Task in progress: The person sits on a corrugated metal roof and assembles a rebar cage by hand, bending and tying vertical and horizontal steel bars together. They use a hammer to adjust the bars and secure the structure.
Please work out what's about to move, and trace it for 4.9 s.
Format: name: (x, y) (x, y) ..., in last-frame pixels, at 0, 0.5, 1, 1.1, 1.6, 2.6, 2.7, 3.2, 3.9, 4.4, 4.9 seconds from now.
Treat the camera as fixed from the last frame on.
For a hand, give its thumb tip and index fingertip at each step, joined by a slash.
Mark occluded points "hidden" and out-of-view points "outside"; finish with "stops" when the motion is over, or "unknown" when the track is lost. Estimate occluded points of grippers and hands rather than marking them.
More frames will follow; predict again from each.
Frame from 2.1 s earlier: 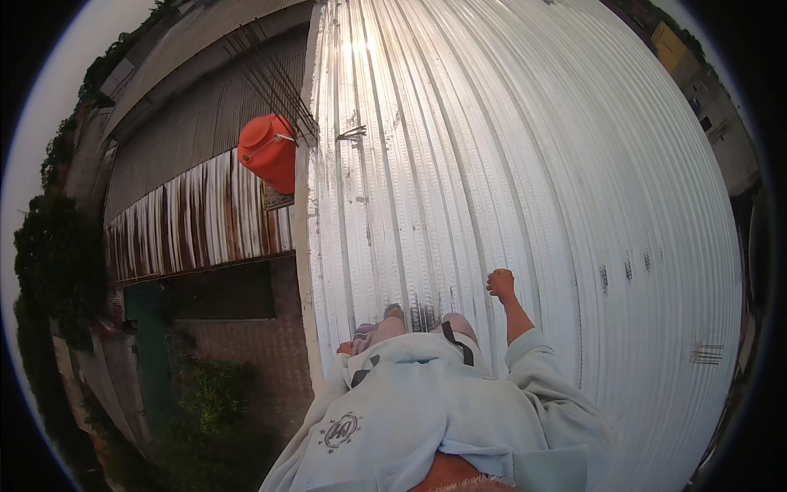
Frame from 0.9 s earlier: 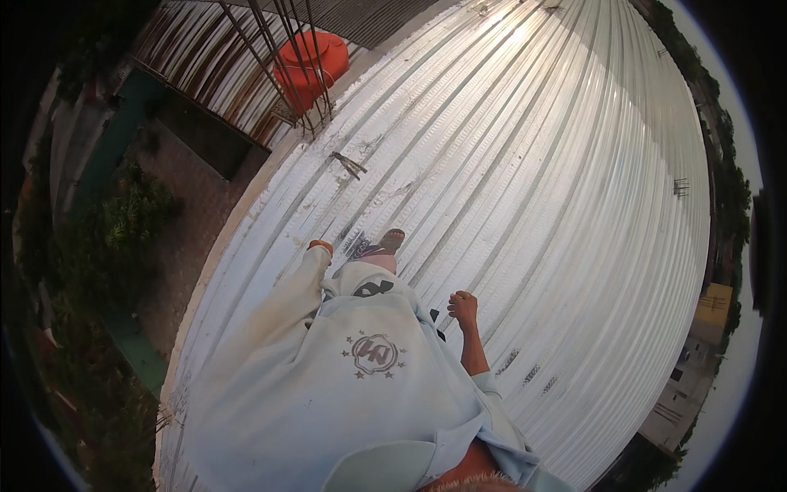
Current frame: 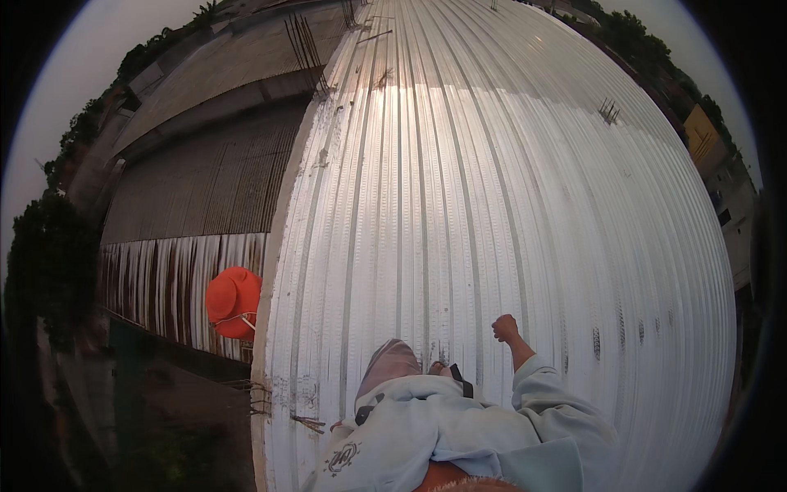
bundle of rusty tie wire: (384, 80) (384, 80) (384, 80) (384, 80) (384, 80) (384, 80) (384, 80) (383, 79) (399, 79) (394, 52) (359, 55)
left hand: (353, 401)/(354, 401) (336, 262)/(337, 265) (332, 201)/(330, 205) (338, 190)/(336, 194) (340, 134)/(338, 137) (363, 82)/(363, 84) (379, 72)/(379, 74) (362, 61)/(363, 62) (356, 53)/(356, 54) (357, 56)/(357, 59) (375, 87)/(377, 89)
right hand: (497, 334)/(498, 331) (441, 242)/(443, 242) (431, 175)/(434, 178) (420, 147)/(423, 149) (379, 83)/(381, 85) (405, 74)/(405, 74) (396, 70)/(395, 69) (379, 74)/(376, 74) (393, 71)/(394, 72) (392, 42)/(393, 42) (363, 45)/(362, 44)

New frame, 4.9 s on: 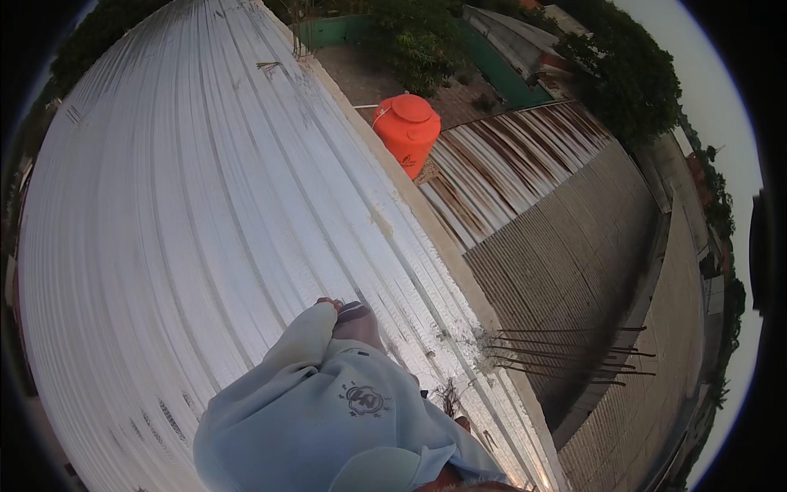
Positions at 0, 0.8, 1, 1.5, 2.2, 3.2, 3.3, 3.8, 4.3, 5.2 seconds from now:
bundle of rusty tie wire: (453, 405) (368, 150) (315, 111) (289, 73) (239, 32) (238, 13) (235, 5) outside outside (173, 4)
left hand: (337, 313)/(332, 311) (231, 252)/(239, 253) (232, 216)/(237, 219) (173, 127)/(174, 129) (178, 101)/(180, 104) (167, 42)/(167, 45) (169, 42)/(169, 46) outside/(189, 2) outside outside/(174, 0)
right hand: (449, 420)/(457, 423) (364, 153)/(371, 152) (314, 106)/(319, 106) (284, 72)/(289, 72) (241, 27)/(245, 26) (232, 11)/(236, 10) (230, 4)/(234, 3) outside outside outside

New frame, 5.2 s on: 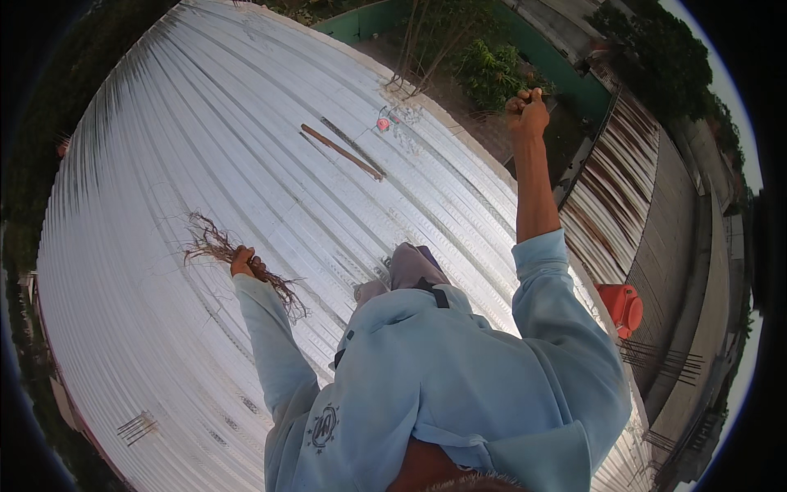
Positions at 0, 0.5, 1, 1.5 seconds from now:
bundle of rusty tie wire: (246, 262) (224, 231) (202, 219) (218, 114)
thin strand of tie wire: (526, 101) (423, 74) (415, 65) (441, 126)
left hand: (248, 251)/(241, 250) (236, 231)/(230, 232) (214, 219)/(213, 222) (227, 119)/(223, 120)
right hand: (532, 87)/(524, 90) (453, 51)/(446, 54) (427, 50)/(421, 57) (445, 114)/(441, 126)

